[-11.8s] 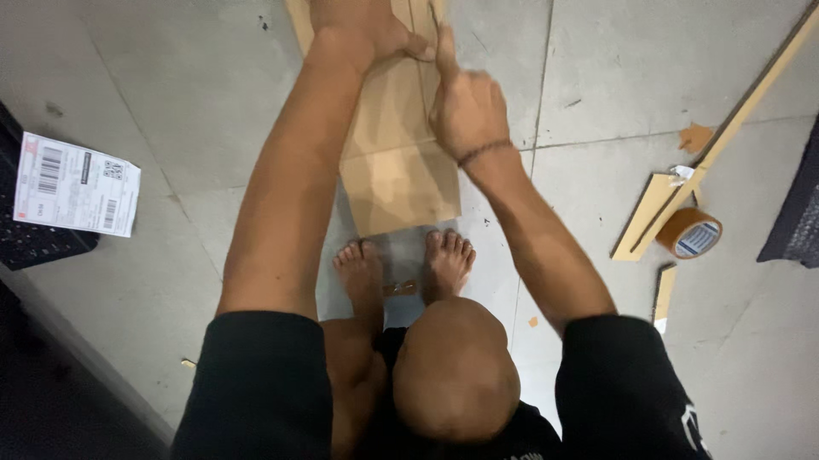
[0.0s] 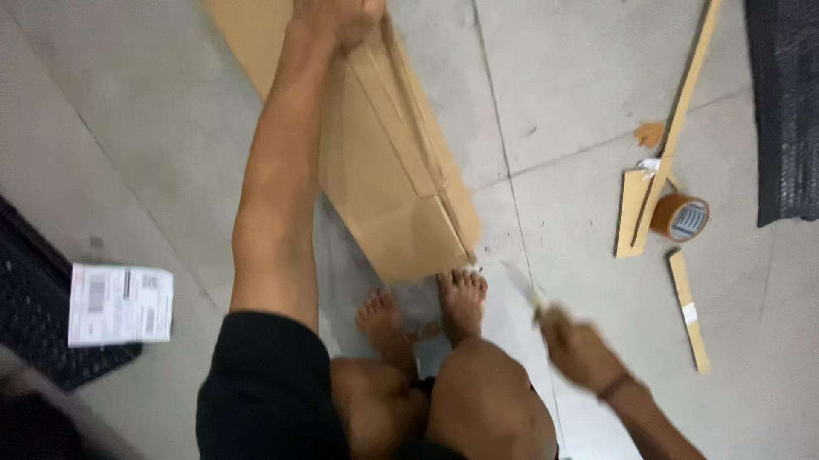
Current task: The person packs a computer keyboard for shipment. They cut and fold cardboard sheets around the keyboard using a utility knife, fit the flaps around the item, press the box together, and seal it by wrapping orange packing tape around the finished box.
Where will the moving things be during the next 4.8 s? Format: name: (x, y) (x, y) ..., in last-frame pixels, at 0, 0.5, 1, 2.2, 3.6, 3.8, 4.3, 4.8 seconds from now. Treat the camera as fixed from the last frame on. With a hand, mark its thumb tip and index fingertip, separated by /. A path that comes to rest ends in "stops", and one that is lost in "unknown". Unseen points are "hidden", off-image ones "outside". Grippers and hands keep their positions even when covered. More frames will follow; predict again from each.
folded cardboard box: hidden hidden hidden (328, 118) (347, 175) (351, 189) (363, 177) (371, 174)
yellow utility knife: (530, 291) (514, 218) (585, 208) (473, 87) stops
thin cardboard strip: (433, 147) (500, 109) (664, 193) stops
right hand: (538, 317)/(537, 312) (490, 230)/(486, 233) (564, 218)/(580, 214) (377, 123)/(378, 88) (353, 150)/(335, 123) (418, 122)/(421, 107) (400, 156)/(393, 115) (379, 232)/(325, 151)

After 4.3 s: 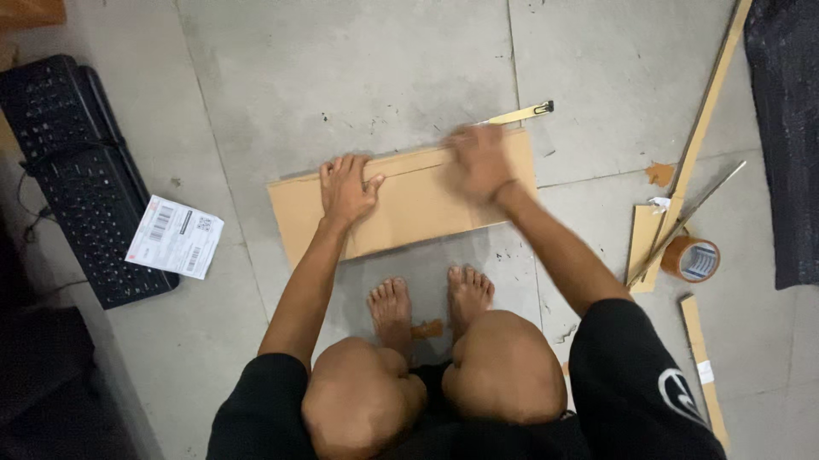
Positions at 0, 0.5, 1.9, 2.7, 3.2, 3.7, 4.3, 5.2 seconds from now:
folded cardboard box: (403, 195) (412, 194) (371, 203) (360, 209) (369, 207) (369, 204) (386, 199) (429, 211)
orange packing tape roll: (690, 258) (690, 258) (690, 258) (593, 241) (550, 229) (545, 233) (555, 218) (437, 199)
left hand: (380, 179)/(368, 159) (325, 175)/(314, 166) (340, 184)/(335, 171) (332, 188)/(326, 175) (337, 185)/(333, 174) (337, 184)/(332, 173) (348, 187)/(347, 177) (416, 217)/(418, 203)
right hand: (438, 181)/(438, 147) (408, 246)/(375, 167) (515, 186)/(535, 169) (575, 247)/(602, 223) (543, 240)/(556, 218) (541, 233)/(549, 230) (555, 211)/(559, 199) (413, 157)/(422, 156)

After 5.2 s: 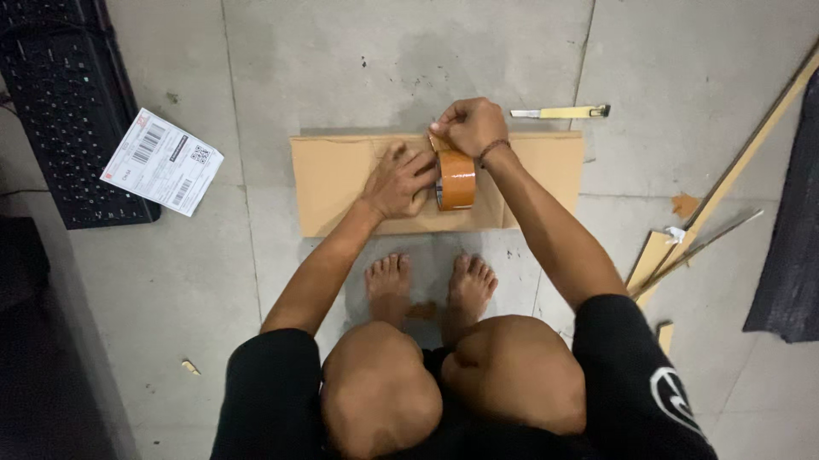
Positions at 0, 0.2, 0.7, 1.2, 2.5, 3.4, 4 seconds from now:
folded cardboard box: (435, 185) (438, 188) (441, 194) (439, 187) (438, 134) (435, 142) (430, 132)
orange packing tape roll: (456, 180) (454, 172) (456, 175) (452, 167) (442, 104) (449, 224) (445, 217)
left hand: (424, 191)/(429, 176) (426, 208)/(438, 193) (432, 211)/(441, 200) (429, 200)/(437, 188) (411, 100)/(406, 79) (421, 114)/(425, 85) (367, 193)/(342, 160)
right hand: (437, 127)/(446, 127) (438, 118)/(447, 117) (436, 137)/(450, 138) (455, 114)/(462, 139) (449, 91)/(436, 99) (451, 210)/(443, 211) (448, 205)/(439, 199)

